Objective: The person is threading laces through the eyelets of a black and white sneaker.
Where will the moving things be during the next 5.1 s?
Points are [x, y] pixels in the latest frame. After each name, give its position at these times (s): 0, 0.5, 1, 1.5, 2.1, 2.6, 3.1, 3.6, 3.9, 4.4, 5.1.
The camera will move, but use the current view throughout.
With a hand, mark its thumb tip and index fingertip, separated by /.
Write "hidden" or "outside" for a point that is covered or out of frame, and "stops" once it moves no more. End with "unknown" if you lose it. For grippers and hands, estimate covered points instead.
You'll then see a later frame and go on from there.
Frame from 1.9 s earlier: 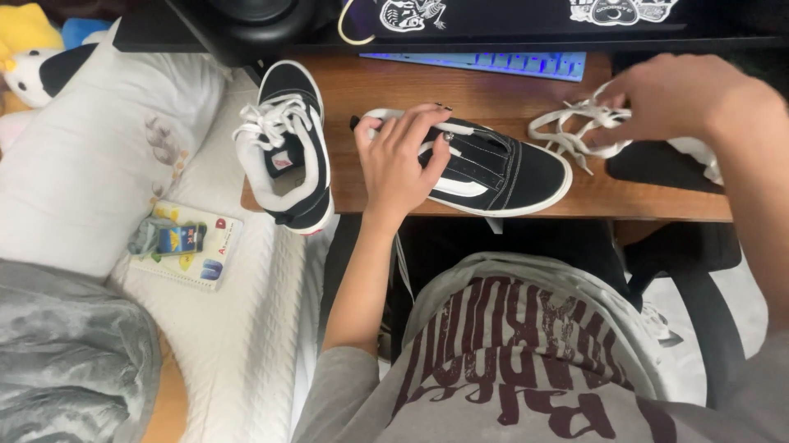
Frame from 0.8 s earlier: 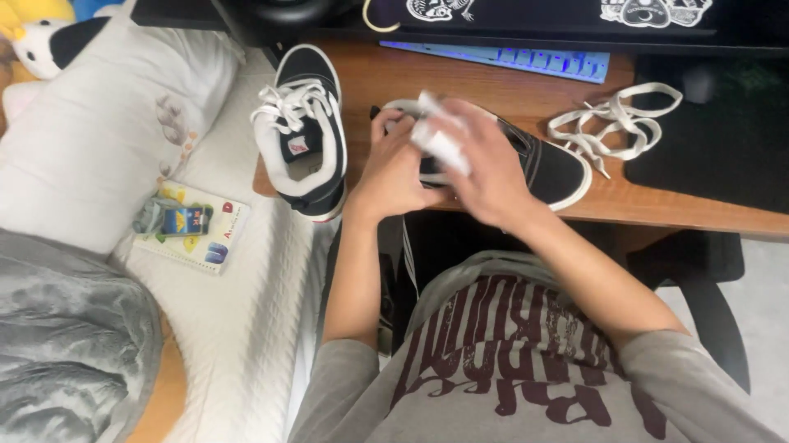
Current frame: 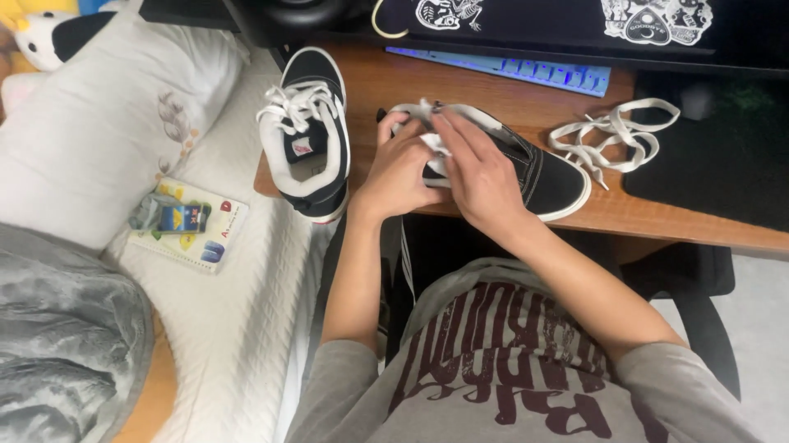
white cleaning wipe: [433, 140] [461, 176] [457, 149] [470, 171] [453, 162] [450, 162] [496, 162] [409, 143] [451, 145] [484, 171] [447, 151]
left hand: [452, 192]/[439, 168] [454, 196]/[443, 150] [453, 196]/[427, 139] [454, 191]/[426, 135] [453, 188]/[444, 146] [455, 191]/[438, 143] [460, 189]/[443, 147] [448, 183]/[441, 141] [457, 190]/[437, 151] [452, 190]/[433, 147] [456, 193]/[431, 145]
right hand: [451, 154]/[435, 117] [467, 179]/[453, 145] [450, 152]/[433, 125] [468, 184]/[478, 161] [468, 171]/[461, 124] [468, 161]/[443, 142] [496, 179]/[489, 150] [414, 147]/[399, 128] [458, 162]/[442, 141] [485, 177]/[470, 157] [448, 153]/[437, 143]

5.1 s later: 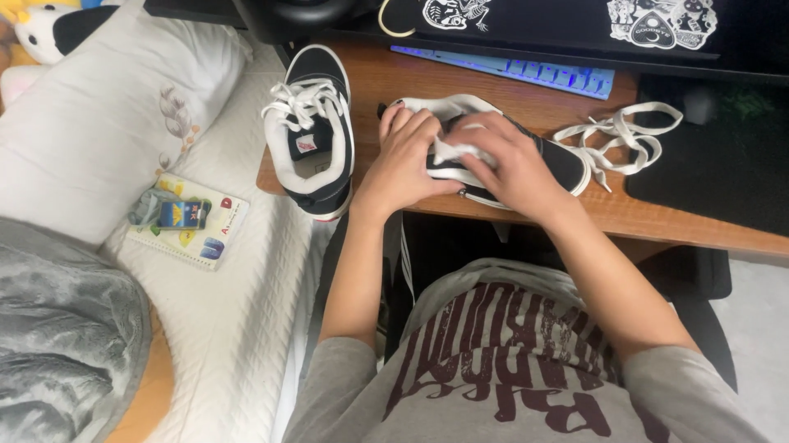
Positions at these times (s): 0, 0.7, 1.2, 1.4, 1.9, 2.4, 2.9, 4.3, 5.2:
unlaced black and white sneaker: [483, 151] [483, 150] [483, 153] [481, 153] [480, 153] [482, 151] [481, 151] [481, 158] [486, 175]
white cleaning wipe: [456, 150] [480, 160] [489, 158] [513, 169] [525, 170] [495, 155] [452, 157] [569, 153] [520, 162]
left hand: [462, 192]/[437, 144] [458, 191]/[439, 149] [458, 191]/[437, 149] [459, 191]/[438, 151] [460, 187]/[450, 148] [461, 189]/[450, 149] [451, 186]/[440, 140] [458, 194]/[452, 158] [493, 193]/[468, 122]
right hand: [456, 152]/[445, 142] [471, 162]/[468, 155] [484, 161]/[472, 153] [504, 176]/[497, 167] [518, 190]/[519, 179] [472, 150]/[476, 147] [454, 165]/[444, 136] [575, 153]/[578, 134] [528, 150]/[510, 135]

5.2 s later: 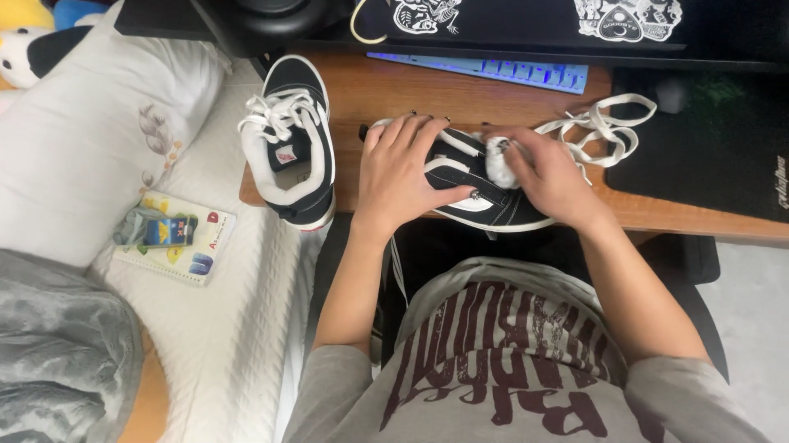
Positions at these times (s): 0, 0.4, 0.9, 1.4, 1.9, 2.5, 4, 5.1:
white cleaning wipe: [499, 161] [477, 145] [441, 126] [498, 153] [432, 113] [522, 168] [515, 154] [504, 95]
left hand: [475, 193]/[445, 125] [472, 190]/[438, 132] [471, 195]/[425, 136] [469, 197]/[429, 136] [468, 198]/[430, 139] [477, 198]/[432, 119] [447, 169]/[463, 150] [463, 179]/[462, 114]
right hand: [506, 149]/[488, 135] [474, 149]/[463, 123] [442, 135]/[430, 116] [501, 155]/[492, 138] [438, 112]/[424, 88] [533, 165]/[523, 149] [508, 178]/[510, 130] [515, 97]/[504, 62]

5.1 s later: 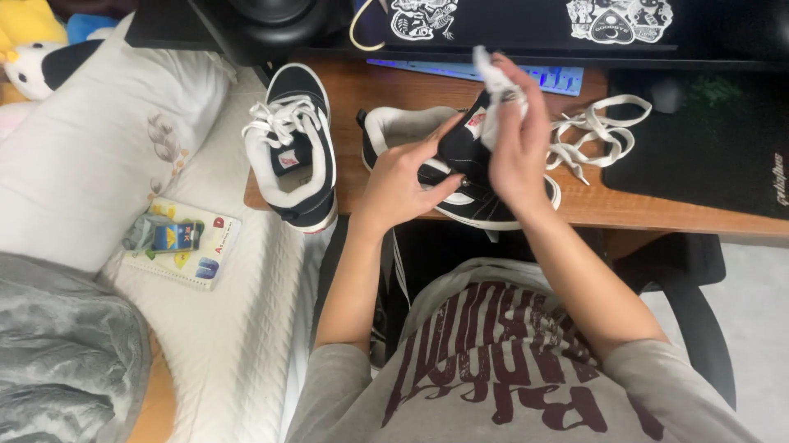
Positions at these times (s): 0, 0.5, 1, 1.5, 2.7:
white cleaning wipe: [498, 96] [434, 172] [522, 182] [508, 109] [454, 194]
left hand: [461, 179]/[458, 116] [451, 196]/[459, 119] [466, 206]/[460, 118] [468, 188]/[464, 120] [457, 189]/[462, 118]
right hand: [509, 98]/[498, 64] [448, 196]/[428, 184] [546, 177]/[525, 166] [518, 120]/[502, 98] [462, 202]/[442, 193]

